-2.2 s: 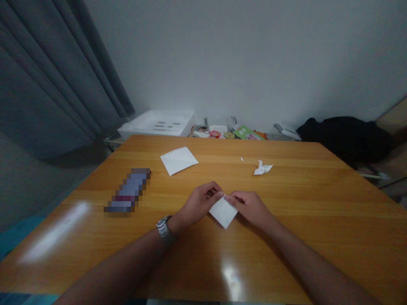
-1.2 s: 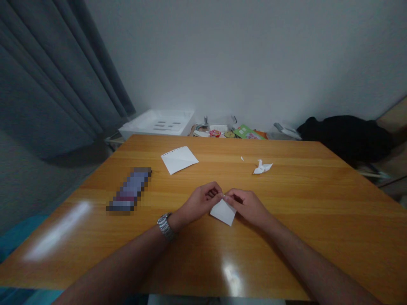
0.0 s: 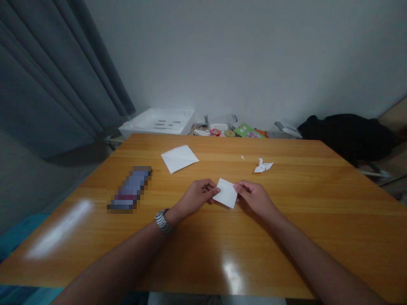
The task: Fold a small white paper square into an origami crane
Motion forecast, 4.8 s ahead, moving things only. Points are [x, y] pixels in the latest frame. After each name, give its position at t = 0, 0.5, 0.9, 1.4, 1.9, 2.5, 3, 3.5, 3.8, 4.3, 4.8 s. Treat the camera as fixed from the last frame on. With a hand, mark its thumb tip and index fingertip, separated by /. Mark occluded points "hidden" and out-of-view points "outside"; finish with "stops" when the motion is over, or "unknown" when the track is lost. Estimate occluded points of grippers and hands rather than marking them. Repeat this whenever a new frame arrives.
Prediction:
left hand: [221, 190]/[217, 193] [218, 190]/[219, 182] [223, 207]/[229, 196] [220, 213]/[227, 196] [217, 217]/[228, 203] [224, 204]/[222, 198] [216, 188]/[214, 194] [204, 182]/[206, 179] [218, 203]/[221, 200] [221, 202]/[222, 197] [222, 203]/[222, 199]
right hand: [234, 185]/[233, 193] [235, 187]/[231, 187] [234, 189]/[230, 187] [233, 195]/[226, 191] [232, 198]/[225, 190] [232, 198]/[224, 190] [229, 206]/[225, 195] [228, 207]/[225, 202] [229, 207]/[227, 202] [235, 213]/[225, 202] [235, 211]/[227, 202]

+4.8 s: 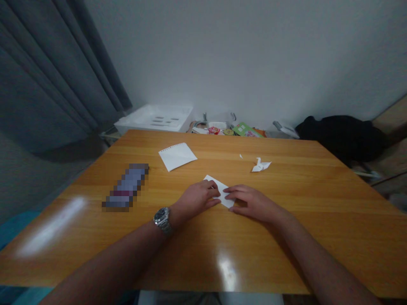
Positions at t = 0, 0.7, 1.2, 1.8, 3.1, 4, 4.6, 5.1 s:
left hand: [220, 203]/[220, 198] [221, 204]/[220, 198] [219, 203]/[219, 200] [222, 217]/[225, 208] [221, 213]/[226, 205] [216, 216]/[228, 205] [214, 211]/[227, 200] [215, 211]/[227, 200]
right hand: [233, 211]/[225, 202] [231, 204]/[225, 201] [233, 201]/[229, 201] [236, 193]/[233, 195] [230, 188]/[232, 190] [230, 188]/[231, 189] [233, 202]/[225, 197] [233, 205]/[227, 201]

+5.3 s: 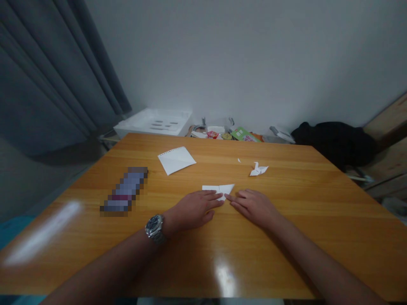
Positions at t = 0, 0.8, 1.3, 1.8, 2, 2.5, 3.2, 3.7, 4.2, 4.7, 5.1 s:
left hand: [212, 213]/[225, 203] [213, 212]/[224, 204] [218, 215]/[224, 203] [218, 215]/[223, 204] [220, 216]/[224, 202] [218, 207]/[221, 193] [218, 208]/[216, 198] [214, 205]/[216, 194] [215, 203]/[216, 197] [214, 189]/[216, 183] [219, 208]/[221, 198]
right hand: [233, 205]/[226, 197] [241, 190]/[236, 181] [229, 210]/[223, 192] [236, 200]/[233, 185] [236, 200]/[232, 184] [230, 218]/[221, 205] [233, 197]/[225, 188] [226, 201]/[221, 196] [225, 196]/[223, 195] [229, 190]/[226, 187] [229, 190]/[226, 184]

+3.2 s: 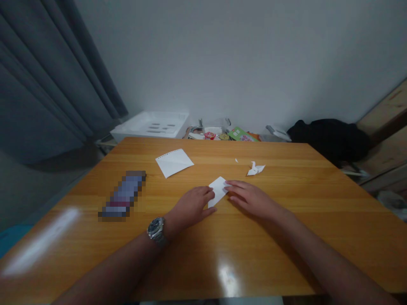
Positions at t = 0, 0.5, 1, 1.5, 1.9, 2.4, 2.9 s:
left hand: [217, 209]/[215, 199] [213, 207]/[215, 196] [214, 204]/[215, 198] [212, 191]/[214, 184] [218, 209]/[220, 200] [218, 207]/[216, 201] [218, 204]/[215, 201]
right hand: [231, 198]/[223, 189] [225, 202]/[219, 197] [224, 197]/[222, 196] [228, 191]/[224, 188] [228, 191]/[225, 185] [229, 213]/[222, 204] [230, 200]/[227, 201]

